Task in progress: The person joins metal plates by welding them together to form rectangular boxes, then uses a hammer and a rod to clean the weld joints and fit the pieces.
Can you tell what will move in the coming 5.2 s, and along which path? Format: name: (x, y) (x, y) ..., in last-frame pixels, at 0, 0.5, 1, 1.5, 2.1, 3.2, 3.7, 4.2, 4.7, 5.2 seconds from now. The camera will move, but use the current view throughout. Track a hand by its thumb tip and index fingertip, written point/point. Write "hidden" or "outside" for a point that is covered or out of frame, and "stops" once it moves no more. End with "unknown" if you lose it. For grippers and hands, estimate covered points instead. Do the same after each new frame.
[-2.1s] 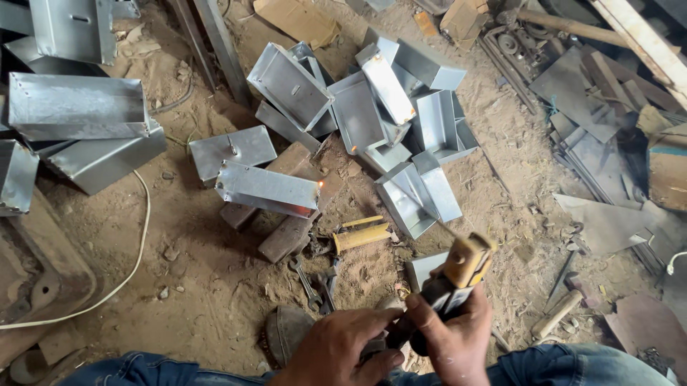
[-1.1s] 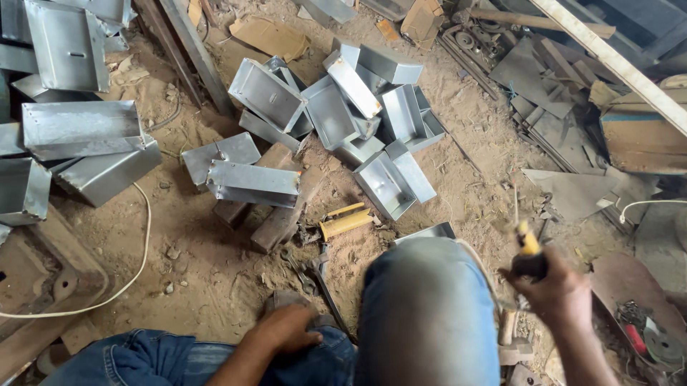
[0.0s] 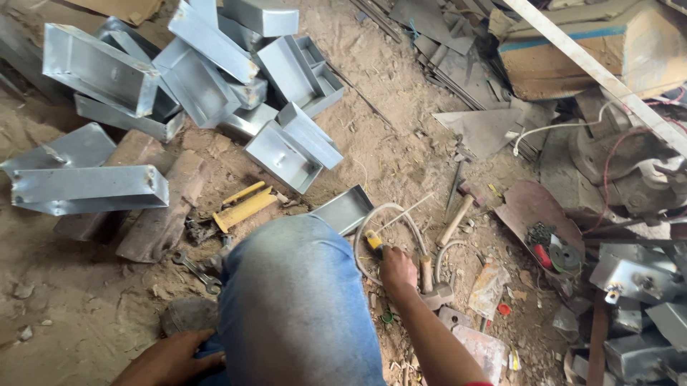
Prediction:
welded sheet metal box: (90, 190) (90, 190) (90, 190) (90, 190) (90, 190) (90, 190) (90, 190) (90, 190) (90, 190) (76, 187)
left hand: (222, 359)/(210, 337) (239, 352)/(208, 358) (241, 362)/(200, 361) (251, 381)/(211, 374) (235, 362)/(213, 363) (32, 351)/outside (78, 346)/outside (90, 364)/outside (87, 243)/(79, 239) (40, 185)/(43, 184)
right hand: (384, 261)/(385, 253) (355, 214)/(354, 183) outside/(96, 347) outside/(101, 366) outside/(134, 364) outside/(59, 371) outside/(59, 374) outside/(97, 369) outside outside

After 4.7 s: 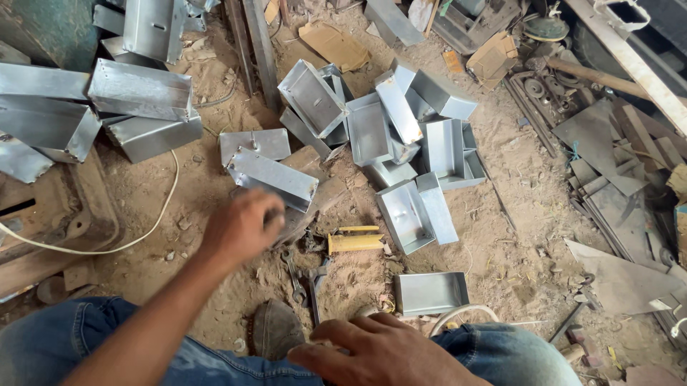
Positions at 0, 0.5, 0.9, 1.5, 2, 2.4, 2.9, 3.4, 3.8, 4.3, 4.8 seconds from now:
left hand: (281, 220)/(277, 214) (267, 167)/(268, 167) (270, 155)/(270, 155) (275, 164)/(279, 150) (196, 202)/(203, 188) (231, 216)/(234, 206) (245, 224)/(247, 212) stops
right hand: outside/(299, 354) (325, 380)/(297, 354) (330, 372)/(297, 349) (330, 382)/(304, 350) (332, 374)/(302, 344) (356, 369)/(330, 326) (350, 352)/(323, 318) (346, 356)/(321, 318) stops

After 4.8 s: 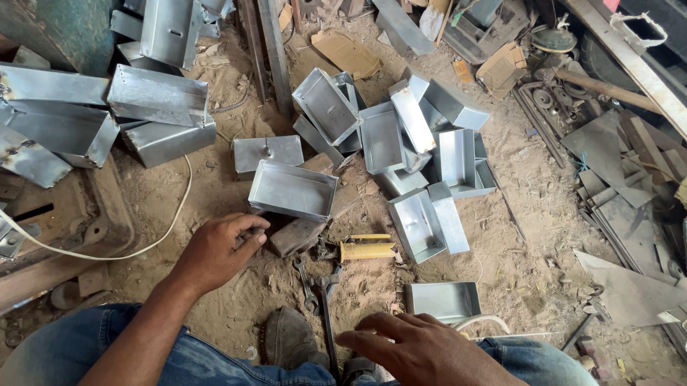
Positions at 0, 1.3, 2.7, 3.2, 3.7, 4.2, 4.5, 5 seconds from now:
left hand: (264, 239)/(264, 227) (264, 234)/(263, 220) (374, 361)/(369, 271) outside/(454, 323) outside/(445, 296) (457, 339)/(440, 319) (449, 323)/(427, 318) (428, 315)/(416, 307)
right hand: (373, 376)/(343, 338) (392, 278)/(382, 289) (392, 281)/(365, 309) (394, 302)/(370, 295) (397, 285)/(372, 295) (382, 318)/(375, 303) (388, 311)/(376, 299) (383, 305)/(376, 311)

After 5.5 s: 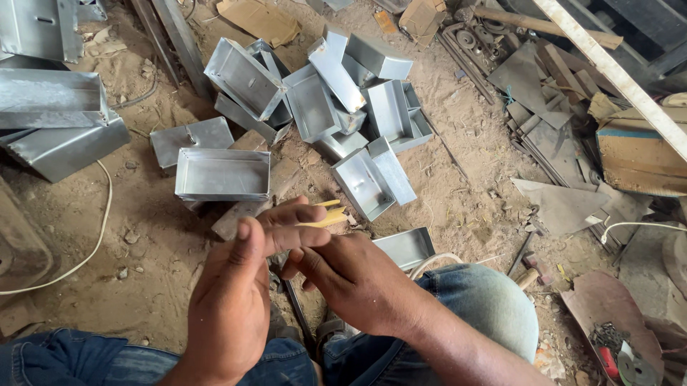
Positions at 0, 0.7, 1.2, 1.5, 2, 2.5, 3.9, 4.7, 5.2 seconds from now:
left hand: (242, 223)/(321, 237) (369, 304)/(363, 298) (230, 212)/(280, 203) (273, 238)/(279, 241) (237, 244)/(245, 238) (241, 250)/(248, 246) (252, 250)/(254, 250) (226, 210)/(226, 192) (213, 189)/(218, 190)
right hand: (293, 254)/(288, 273) (304, 313)/(288, 267) (279, 324)/(279, 317) (281, 347)/(270, 311) (304, 355)/(272, 325) (306, 355)/(272, 328) (325, 346)/(296, 320) (321, 349)/(292, 310) (326, 330)/(303, 300)

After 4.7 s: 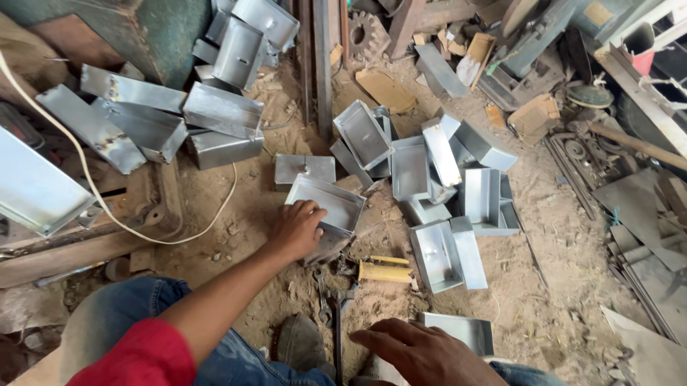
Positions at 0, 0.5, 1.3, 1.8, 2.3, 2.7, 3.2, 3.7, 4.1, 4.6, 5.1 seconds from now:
welded sheet metal box: (325, 205) (334, 204) (215, 92) (223, 104) (229, 106) stops
left hand: (318, 232)/(323, 217) (312, 212)/(314, 214) (206, 100)/(208, 106) (223, 127)/(226, 130) (313, 239)/(286, 252) (318, 283)/(314, 278) (328, 263)/(325, 257) (330, 263)/(328, 258) (324, 259)/(322, 255) (321, 269)/(318, 267) (321, 271)/(319, 269)

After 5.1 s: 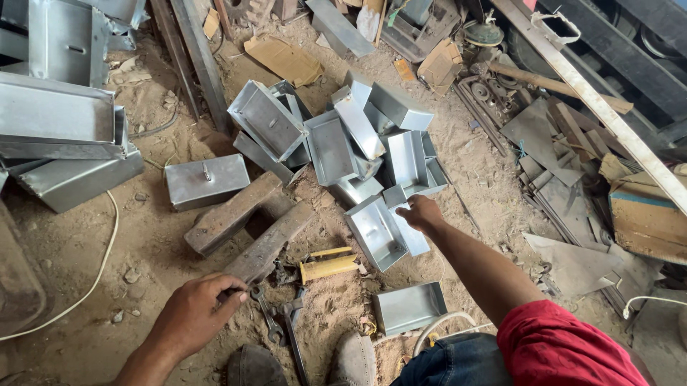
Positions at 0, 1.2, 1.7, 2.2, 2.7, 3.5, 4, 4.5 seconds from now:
plain sheet metal box: (407, 222) (248, 213) (234, 228) stops
sheet metal box with inner pin: (376, 234) (376, 234) (376, 234) (371, 227) (371, 228) (374, 203) (317, 201) (233, 256)
left hand: (245, 297)/(242, 293) (247, 335)/(250, 301) (249, 335)/(253, 302) (248, 334)/(252, 300) (236, 344)/(243, 309) (252, 328)/(262, 291) (248, 260)/(263, 223) (223, 279)/(253, 226)
right hand: (396, 210)/(410, 202) (229, 225)/(240, 217) (269, 200)/(265, 190) (378, 237)/(383, 226) (361, 240)/(365, 235) (386, 184)/(381, 189) (354, 159)/(339, 156) (289, 193)/(277, 198)

